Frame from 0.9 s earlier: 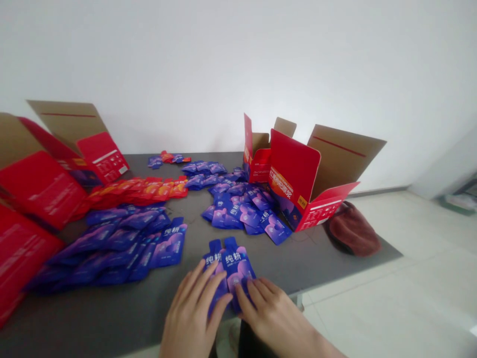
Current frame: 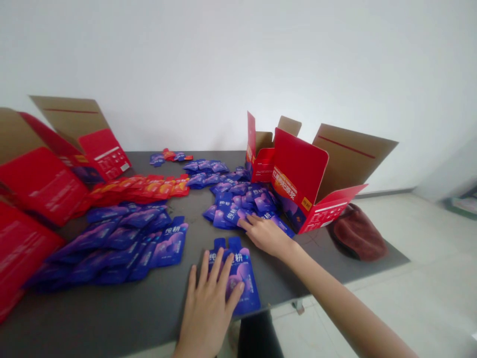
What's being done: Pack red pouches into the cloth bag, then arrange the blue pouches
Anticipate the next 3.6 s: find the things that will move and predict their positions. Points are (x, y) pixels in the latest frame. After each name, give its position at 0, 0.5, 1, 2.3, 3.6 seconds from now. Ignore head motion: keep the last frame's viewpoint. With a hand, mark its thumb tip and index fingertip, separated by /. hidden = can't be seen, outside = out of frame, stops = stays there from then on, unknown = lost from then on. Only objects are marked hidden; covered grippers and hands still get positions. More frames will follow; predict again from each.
blue spouted pouch: (247, 220) (272, 263) (261, 275) (261, 274) (254, 278)
blue spouted pouch: (280, 227) (280, 227) (280, 227) (283, 253) (271, 276)
left hand: (235, 285)/(234, 255) (237, 285)/(232, 256) (238, 284)/(231, 255) (251, 285)/(241, 253) (263, 301)/(252, 259)
right hand: (250, 231)/(241, 222) (287, 288)/(272, 267) (253, 313)/(251, 267) (282, 281)/(277, 268) (267, 331)/(258, 282)

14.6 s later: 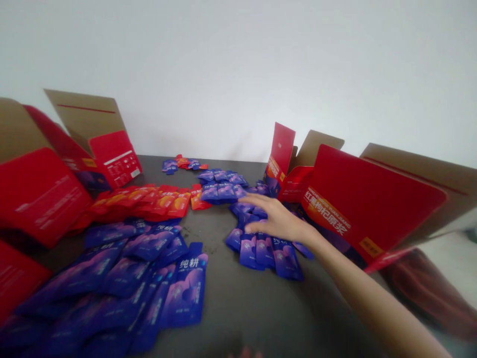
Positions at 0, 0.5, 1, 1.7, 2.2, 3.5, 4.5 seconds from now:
blue spouted pouch: (249, 251) (250, 254) (259, 290) (248, 320) (248, 321) (243, 330) (237, 341)
blue spouted pouch: (265, 252) (265, 252) (278, 286) (286, 299) (289, 324) (276, 336) (275, 345)
blue spouted pouch: (287, 260) (288, 264) (299, 275) (317, 294) (317, 294) (311, 341) (301, 338)
blue spouted pouch: hidden hidden (363, 277) (363, 277) (363, 277) (363, 277) (313, 275)
right hand: (242, 227)/(236, 201) (280, 293)/(269, 247) unknown

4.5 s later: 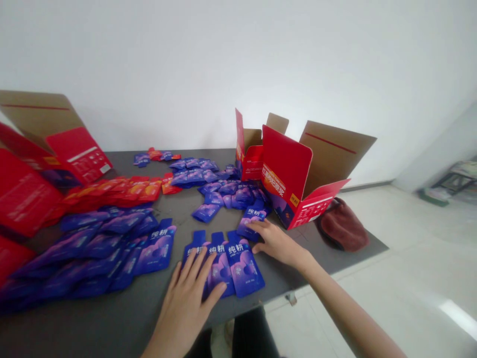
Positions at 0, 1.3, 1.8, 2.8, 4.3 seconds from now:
blue spouted pouch: (244, 266) (287, 290) (189, 192) (181, 203) (170, 203)
blue spouted pouch: (252, 224) (260, 234) (260, 234) (260, 234) (234, 210)
left hand: (220, 282)/(215, 254) (220, 286)/(214, 257) (219, 293)/(215, 261) stops
right hand: (254, 247)/(245, 226) (316, 316)/(300, 288) (197, 198)/(185, 194) (178, 209)/(178, 204) (247, 233)/(225, 218)

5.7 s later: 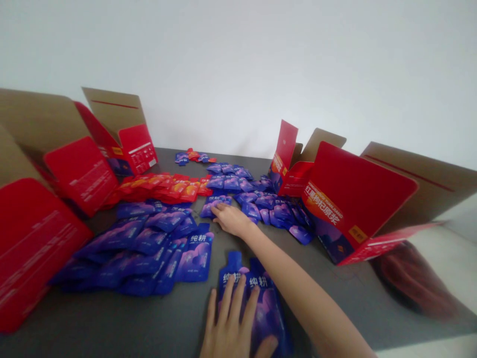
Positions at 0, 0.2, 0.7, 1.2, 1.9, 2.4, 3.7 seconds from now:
right hand: (215, 221)/(212, 212) (212, 220)/(210, 206) (250, 247)/(250, 218) (252, 247)/(237, 235) (256, 206)/(245, 198) (253, 208)/(248, 205) (237, 221)/(236, 206)

